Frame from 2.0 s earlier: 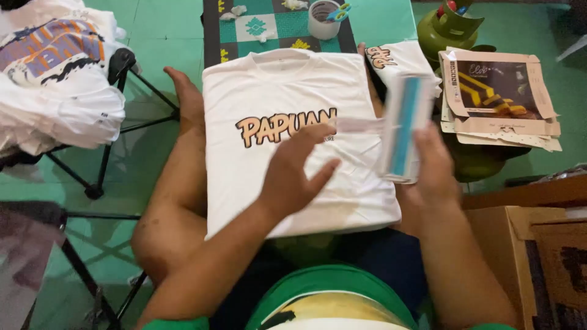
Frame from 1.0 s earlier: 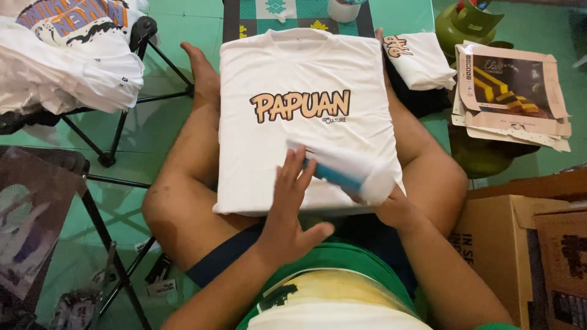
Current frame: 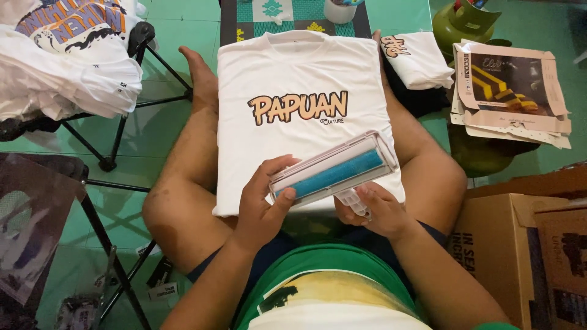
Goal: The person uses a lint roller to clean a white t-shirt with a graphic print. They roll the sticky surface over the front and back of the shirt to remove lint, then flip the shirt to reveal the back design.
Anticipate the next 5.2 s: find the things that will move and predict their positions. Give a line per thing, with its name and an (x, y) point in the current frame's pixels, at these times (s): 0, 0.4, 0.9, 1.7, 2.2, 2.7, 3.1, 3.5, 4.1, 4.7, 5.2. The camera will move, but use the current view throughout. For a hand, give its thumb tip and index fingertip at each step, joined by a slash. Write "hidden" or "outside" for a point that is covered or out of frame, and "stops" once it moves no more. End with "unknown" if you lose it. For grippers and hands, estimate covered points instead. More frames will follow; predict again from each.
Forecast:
white lint roller: (334, 171) (333, 175) (331, 166) (258, 108) (270, 109) (361, 103) (371, 95) (294, 96) (302, 102) stops
left hand: (289, 189)/(289, 157) (271, 188)/(290, 168) (298, 181)/(294, 155) (237, 140)/(234, 119) (244, 131)/(236, 120) (250, 131)/(236, 121) (264, 134)/(253, 114) (268, 104)/(258, 93) (284, 118)/(269, 96) (262, 94)/(273, 99) (279, 116)/(273, 91)
right hand: (359, 181)/(345, 217) (358, 185)/(342, 212) (370, 134)/(332, 149) (270, 88)/(267, 94) (281, 89)/(280, 93) (381, 83)/(378, 86) (401, 74)/(403, 82) (322, 138)/(310, 114) (316, 127)/(305, 135) (319, 128)/(309, 139) (326, 126)/(309, 137)

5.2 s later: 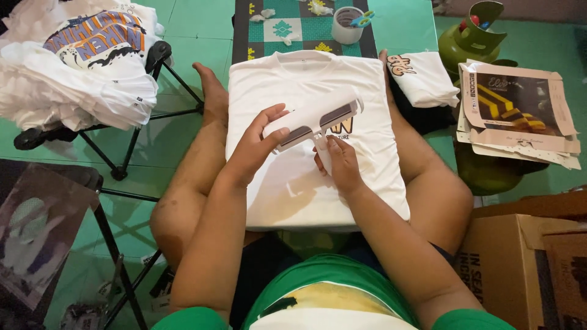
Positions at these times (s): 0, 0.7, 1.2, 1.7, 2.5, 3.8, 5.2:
white lint roller: (312, 117) (310, 121) (298, 118) (304, 132) (307, 143) (374, 118) (366, 121)
left hand: (288, 130)/(282, 106) (294, 136)/(285, 114) (286, 132)/(275, 126) (297, 140)/(287, 142) (259, 151)/(258, 141) (255, 146)/(251, 136) (263, 125)/(267, 133)
right hand: (333, 140)/(316, 151) (330, 142)/(313, 152) (332, 136)/(316, 134) (338, 129)/(326, 123) (329, 132)/(325, 131) (400, 102)/(396, 104) (388, 104)/(386, 106)

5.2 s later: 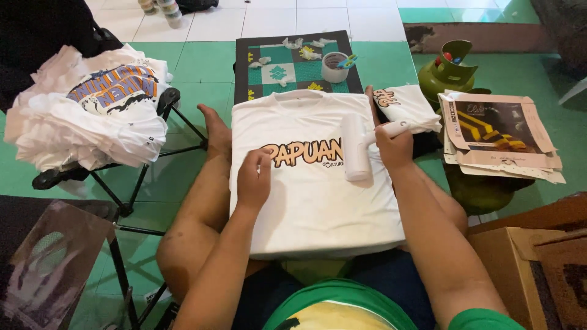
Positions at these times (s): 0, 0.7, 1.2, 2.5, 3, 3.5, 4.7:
white lint roller: (360, 147) (277, 159) (365, 148) (372, 143) (273, 152) (314, 153) (352, 149)
left hand: (266, 155)/(270, 161) (243, 158)/(253, 163) (258, 159)/(263, 164) (283, 174)/(278, 161) (247, 163)/(249, 151) (265, 165)/(266, 162) (281, 169)/(274, 165)
right hand: (379, 131)/(377, 133) (292, 141)/(294, 145) (388, 134)/(387, 137) (396, 126)/(395, 132) (289, 135)/(290, 139) (331, 134)/(331, 139) (377, 131)/(373, 140)

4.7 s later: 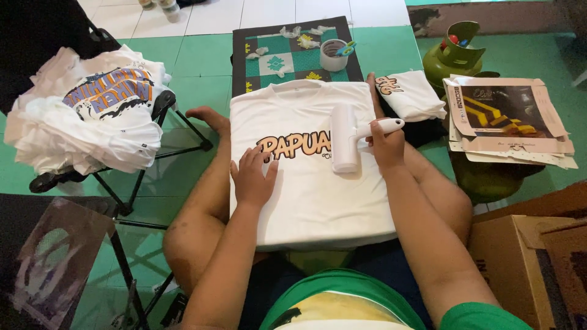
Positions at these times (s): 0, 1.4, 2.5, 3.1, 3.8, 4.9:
white lint roller: (349, 138) (348, 137) (348, 137) (348, 137) (332, 134) (348, 140)
left hand: (276, 160)/(270, 156) (275, 162)/(271, 157) (275, 162)/(270, 157) (274, 162)/(270, 156) (248, 159)/(246, 148) (273, 161)/(264, 149)
right hand: (373, 118)/(370, 128) (373, 119)/(370, 127) (373, 120)/(369, 128) (373, 119)/(369, 127) (355, 114)/(351, 119) (372, 122)/(371, 128)

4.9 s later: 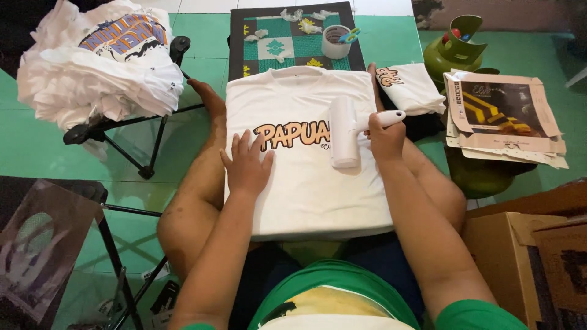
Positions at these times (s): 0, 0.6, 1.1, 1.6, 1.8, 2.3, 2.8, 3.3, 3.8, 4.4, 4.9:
white lint roller: (348, 131) (337, 132) (276, 142) (361, 130) (361, 129) (275, 135) (314, 133) (358, 127) (328, 122) (323, 132) (322, 126)
left hand: (271, 150)/(261, 137) (247, 144)/(237, 129) (248, 143)/(247, 134) (260, 147)/(258, 141) (261, 148)/(256, 140) (239, 139)/(242, 132) (252, 139)/(253, 138) (257, 139)/(257, 142) (261, 135)/(254, 124) (282, 62)/(284, 55) (257, 43)/(249, 31)
right hand: (373, 114)/(371, 120) (354, 106)/(360, 112) (290, 121)/(293, 129) (389, 116)/(386, 118) (385, 113)/(383, 116) (293, 114)/(296, 119) (336, 115)/(338, 120) (383, 113)/(381, 116) (354, 97)/(349, 104) (340, 102)/(335, 110) (340, 101)/(339, 109)

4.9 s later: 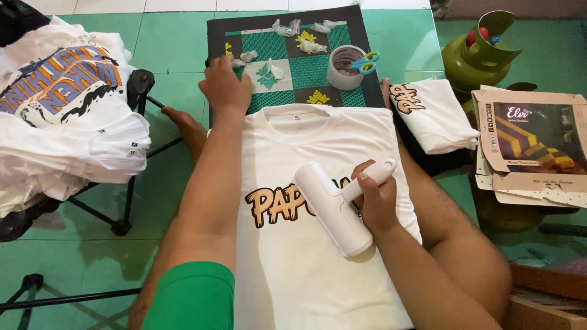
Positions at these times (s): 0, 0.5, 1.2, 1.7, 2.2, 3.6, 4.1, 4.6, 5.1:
white lint roller: (337, 207) (337, 205) (334, 199) (333, 198) (331, 199) (258, 223) (386, 198) (396, 200) (332, 217)
crumpled tape wad: (244, 59) (256, 51) (305, 26) (294, 35) (286, 46) stops
small crumpled tape wad: (276, 71) (276, 71) (286, 56) (296, 41) (293, 47) stops
left hand: (244, 73)/(233, 59) (256, 55)/(257, 49) (315, 26)/(304, 28) (281, 30)/(288, 31) (248, 80)/(250, 76) (229, 222)/(220, 201) (259, 230)/(245, 208) (254, 227)/(250, 221) (235, 225)/(244, 224)
right hand: (359, 174)/(357, 182) (358, 173)/(357, 178) (353, 170)/(351, 176) (352, 170)/(349, 177) (353, 172)/(350, 175) (273, 202)/(280, 204) (416, 182)/(416, 184) (428, 183)/(432, 185) (365, 182)/(363, 183)

